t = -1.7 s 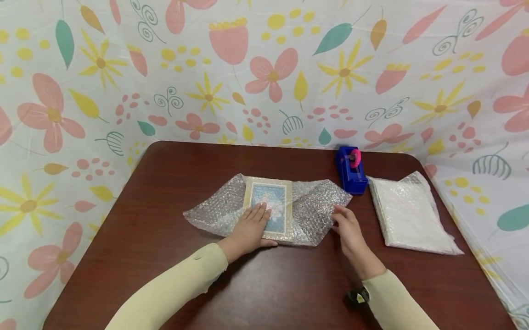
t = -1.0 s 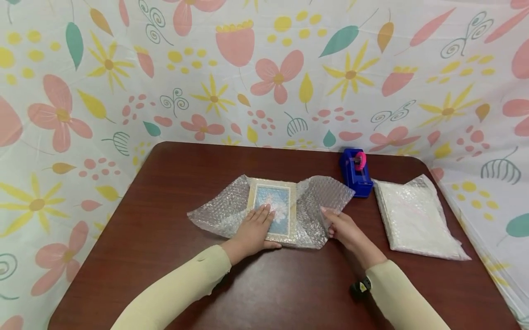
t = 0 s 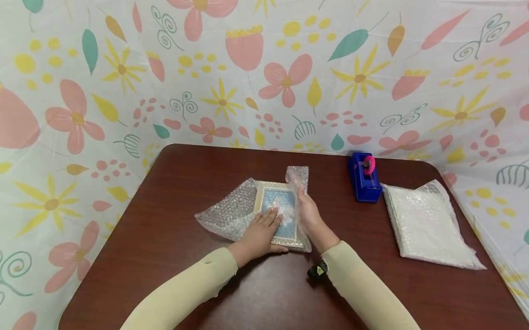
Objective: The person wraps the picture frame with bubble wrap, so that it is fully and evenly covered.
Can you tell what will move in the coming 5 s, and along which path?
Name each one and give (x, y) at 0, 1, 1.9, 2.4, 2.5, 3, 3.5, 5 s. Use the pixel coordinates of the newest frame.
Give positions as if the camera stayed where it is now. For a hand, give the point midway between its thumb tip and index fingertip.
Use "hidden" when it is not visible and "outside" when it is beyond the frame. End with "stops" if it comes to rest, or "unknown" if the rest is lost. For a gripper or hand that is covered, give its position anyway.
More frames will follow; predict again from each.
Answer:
right hand: (306, 181) (283, 193) (279, 193) (278, 194) (278, 194) (277, 195) (279, 197) (280, 209)

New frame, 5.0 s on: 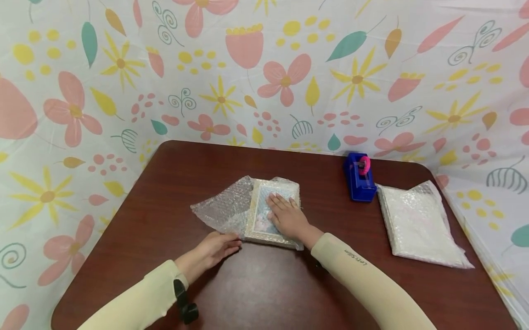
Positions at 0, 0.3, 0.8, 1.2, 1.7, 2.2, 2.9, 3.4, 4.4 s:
clear bubble wrap sheet: (255, 211) (258, 209) (273, 211) stops
left hand: (248, 235) (253, 223) (261, 213) (277, 215) (281, 220) (287, 226) (295, 234) stops
right hand: (276, 207) (275, 207) (275, 208) (277, 208) (284, 205) (296, 215) (276, 202) (265, 187) (282, 205)

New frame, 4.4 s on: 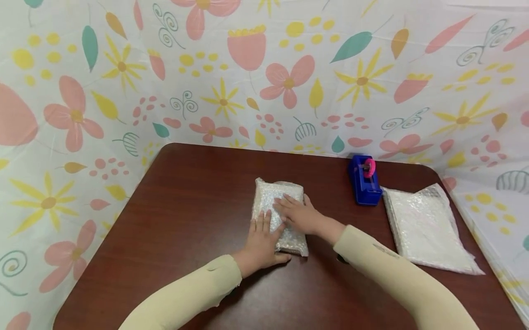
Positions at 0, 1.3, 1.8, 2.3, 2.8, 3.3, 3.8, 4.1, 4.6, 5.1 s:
right hand: (285, 208) (299, 223) unknown

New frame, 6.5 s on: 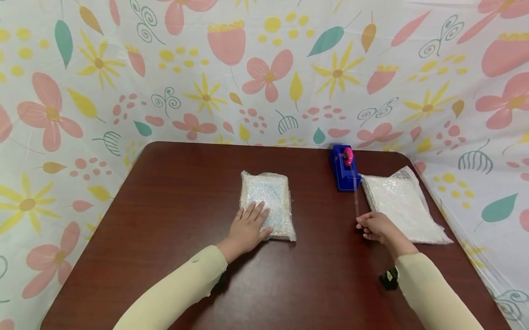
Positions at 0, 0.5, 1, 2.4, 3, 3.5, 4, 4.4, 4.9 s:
strip of clear tape: (356, 201) (354, 200) (354, 196) (354, 199) (355, 200) (354, 201) (309, 195) (266, 196) (256, 200)
right hand: (365, 221) (366, 221) (366, 224) (360, 181) (358, 184) (357, 185) (312, 187) (271, 193) (258, 198)

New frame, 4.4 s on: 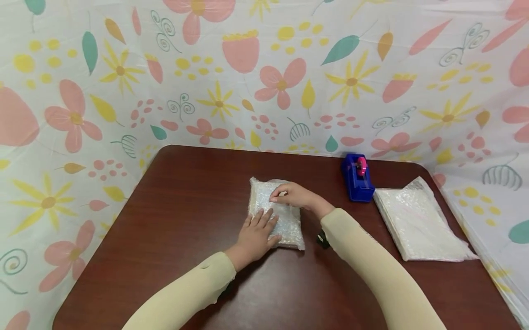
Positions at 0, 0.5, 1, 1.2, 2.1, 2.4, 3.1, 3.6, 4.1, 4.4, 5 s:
strip of clear tape: (275, 204) (265, 207) (265, 206) (265, 205) (270, 206) (271, 206) (273, 206) (276, 209) (278, 211) (280, 212) (284, 216)
right hand: (280, 200) (266, 205) (265, 202) (264, 202) (273, 202) (278, 204) (279, 206) (284, 210) (287, 212) (290, 216) (301, 220)

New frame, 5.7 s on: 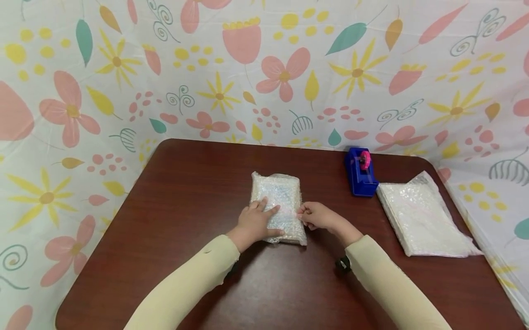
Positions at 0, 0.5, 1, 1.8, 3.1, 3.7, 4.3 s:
right hand: (306, 218) (309, 218) (310, 215) (306, 200) (310, 222) stops

